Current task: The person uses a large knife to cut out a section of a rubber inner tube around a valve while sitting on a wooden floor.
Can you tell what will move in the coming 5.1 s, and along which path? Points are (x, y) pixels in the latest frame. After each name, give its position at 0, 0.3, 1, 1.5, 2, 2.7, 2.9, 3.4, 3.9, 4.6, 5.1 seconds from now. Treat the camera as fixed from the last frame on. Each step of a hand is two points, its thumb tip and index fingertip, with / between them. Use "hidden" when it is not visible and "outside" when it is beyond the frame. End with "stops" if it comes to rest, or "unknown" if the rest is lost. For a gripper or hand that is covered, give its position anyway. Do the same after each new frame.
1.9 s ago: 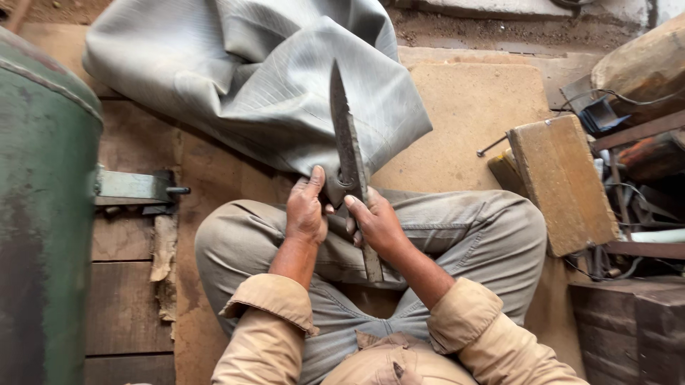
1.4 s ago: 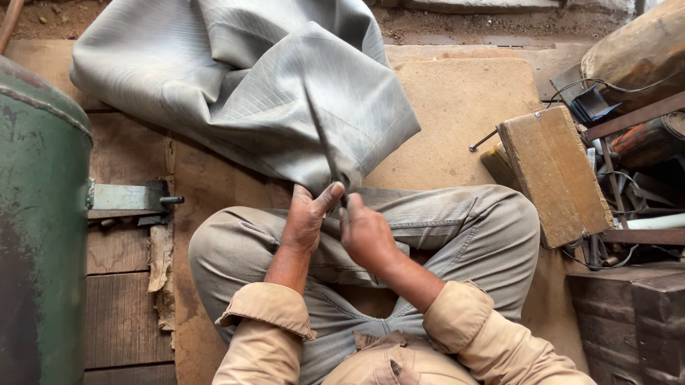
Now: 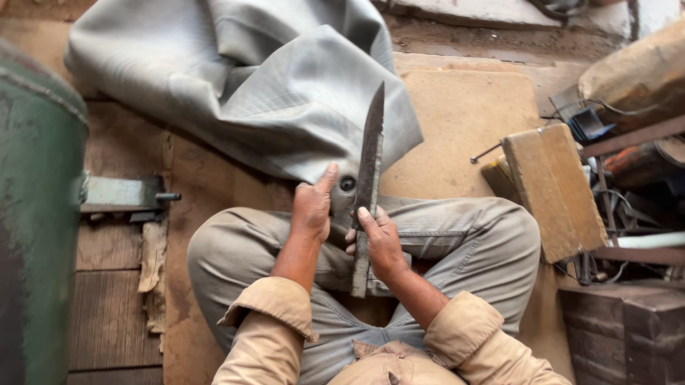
large steel knife: (368, 188) (373, 189) (374, 196) (372, 211) (371, 208) (373, 179) (371, 179) (371, 184) (372, 182) (370, 218) (374, 177)
left hand: (332, 165)/(339, 174) (335, 165)/(346, 174) (334, 163)/(343, 177) (333, 163)/(342, 177) (334, 166)/(344, 177) (336, 165)/(345, 175) (334, 166)/(344, 179) (347, 164)/(355, 171) (345, 165)/(356, 173) (342, 166)/(354, 165) (346, 168)/(356, 175)
right hand: (360, 206)/(353, 211) (368, 210)/(361, 215) (367, 218)/(360, 223) (363, 232)/(357, 231) (362, 229)/(358, 231) (363, 195)/(359, 198) (363, 196)/(359, 198) (358, 195)/(356, 196) (359, 197)/(355, 199) (357, 235)/(355, 235) (363, 197)/(363, 198)

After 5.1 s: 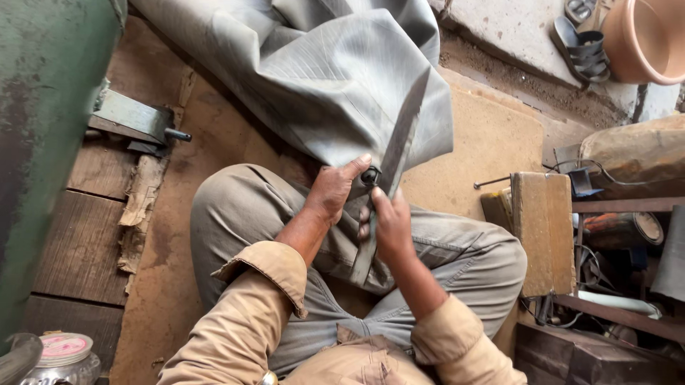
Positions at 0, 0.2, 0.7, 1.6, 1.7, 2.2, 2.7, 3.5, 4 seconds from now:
large steel knife: (391, 174) (390, 171) (375, 212) (387, 172) (388, 168) (376, 214) (375, 206) (382, 166) (374, 211)
left hand: (367, 157)/(373, 167) (364, 156)/(372, 166) (361, 154)/(367, 157) (364, 155)/(370, 162) (362, 155)/(370, 162) (358, 154)/(364, 157) (356, 154)/(363, 159) (358, 155)/(364, 164) (353, 153)/(359, 157)
right hand: (375, 190)/(373, 192) (377, 186)/(373, 185) (360, 232)/(358, 231) (374, 188)/(372, 188) (375, 183)/(372, 185) (362, 234)/(360, 234) (364, 227)/(360, 227) (372, 186)/(369, 186) (364, 235)/(362, 236)

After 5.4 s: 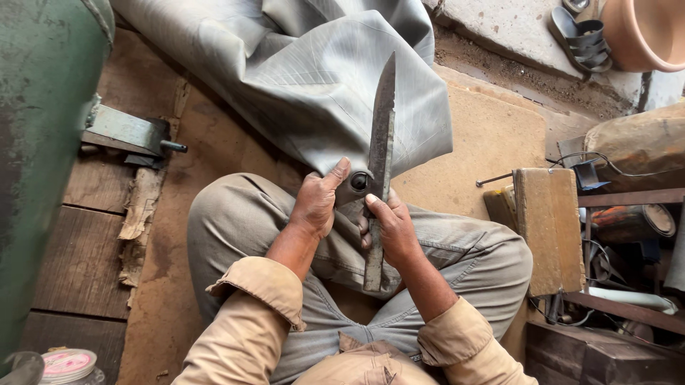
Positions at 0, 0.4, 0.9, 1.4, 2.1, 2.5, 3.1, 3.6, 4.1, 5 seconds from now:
large steel knife: (380, 171) (375, 191) (376, 211) (378, 166) (373, 218) (375, 188) (377, 167) (373, 223) (375, 196) (394, 163)
right hand: (370, 196)/(366, 196) (364, 219)/(364, 220) (368, 236)/(366, 237) (370, 189)/(369, 190) (365, 249)/(362, 245) (367, 213)/(365, 213) (369, 189)/(365, 189) (365, 250)/(361, 247) (367, 222)/(366, 224) (382, 190)/(379, 191)

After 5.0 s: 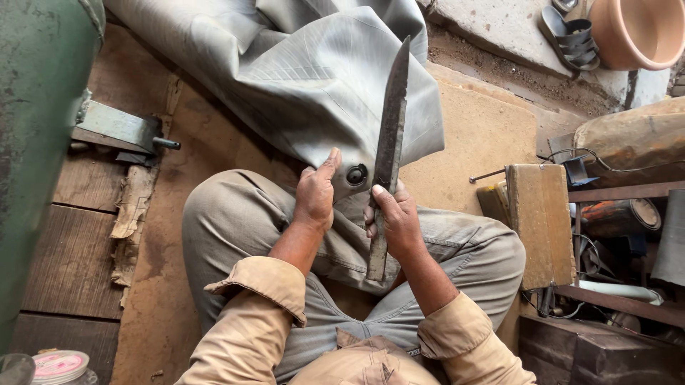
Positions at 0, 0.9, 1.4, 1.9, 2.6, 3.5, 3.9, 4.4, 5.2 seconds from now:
large steel knife: (389, 159) (391, 163) (373, 165) (370, 170) (370, 220) (368, 183) (366, 161) (364, 163) (378, 168)
gray rubber inner tube: (283, 60) (283, 59) (282, 58) (283, 58) (282, 58) (281, 56) (281, 56) (280, 61) (298, 43)
left hand: (330, 154)/(343, 157) (330, 155)/(339, 163) (327, 154)/(334, 166) (331, 153)/(346, 164) (329, 156)/(345, 164) (332, 154)/(349, 163) (330, 153)/(346, 163) (335, 159)/(344, 173) (338, 145)/(343, 144)
right hand: (377, 186)/(374, 188) (387, 191)/(377, 196) (371, 195)/(362, 197) (364, 200)/(359, 205) (364, 243)/(360, 247) (363, 206)/(361, 214) (362, 185)/(358, 192) (362, 191)/(356, 196) (368, 197)/(362, 193)

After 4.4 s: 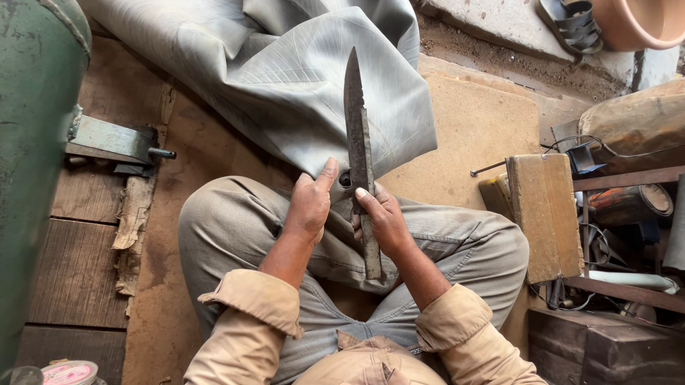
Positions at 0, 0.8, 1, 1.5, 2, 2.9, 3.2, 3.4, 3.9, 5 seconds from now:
large steel knife: (361, 163) (375, 166) (377, 165) (376, 182) (371, 182) (370, 189) (371, 217) (371, 217) (375, 186) (376, 211)
gray rubber inner tube: (270, 64) (286, 46) (287, 47) (286, 48) (284, 53) (288, 53) (283, 51) stops
left hand: (330, 160)/(340, 174) (333, 145)/(338, 144) (334, 153)/(341, 154) (345, 184)/(351, 172) (339, 191)/(345, 189) (344, 188)/(351, 176) (348, 184)/(354, 180) (347, 185)/(355, 176) (350, 182)/(357, 178) (352, 180)/(358, 175)
right hand: (360, 190)/(354, 196) (366, 197)/(360, 193) (368, 199)/(363, 196) (370, 209)/(365, 210) (365, 214)/(359, 215) (361, 220)/(357, 220) (365, 246)/(361, 248) (367, 244)/(361, 244) (370, 214)/(368, 219) (369, 238)/(368, 239)

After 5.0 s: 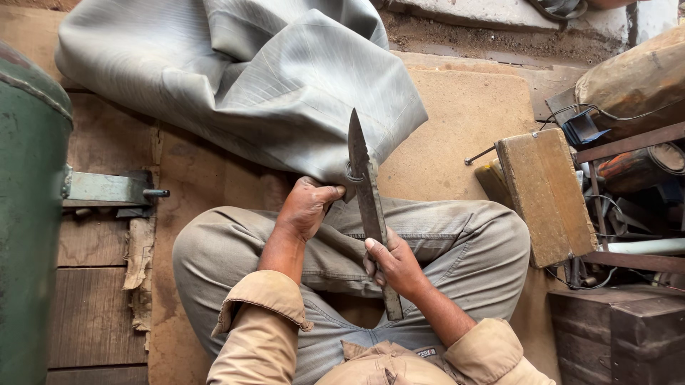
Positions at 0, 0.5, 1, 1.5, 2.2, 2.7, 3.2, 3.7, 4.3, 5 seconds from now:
large steel knife: (371, 214) (364, 170) (365, 175) (370, 210) (363, 170) (344, 161) (366, 165) (361, 183) (355, 187) (363, 184)
left hand: (342, 188)/(347, 181) (346, 187)/(351, 185) (344, 188)/(347, 182) (346, 182)/(349, 181) (344, 182)/(350, 182) (342, 181)/(346, 178) (343, 185)/(347, 179) (339, 191)/(344, 185) (324, 173)/(337, 177) (330, 166)/(344, 175)
right hand: (368, 241)/(367, 243) (359, 197)/(358, 198) (360, 202)/(358, 202) (365, 236)/(364, 237) (355, 187)/(353, 190) (347, 203)/(353, 197) (354, 195)/(350, 190) (358, 209)/(354, 202) (359, 209)/(340, 223) (367, 207)/(345, 227)

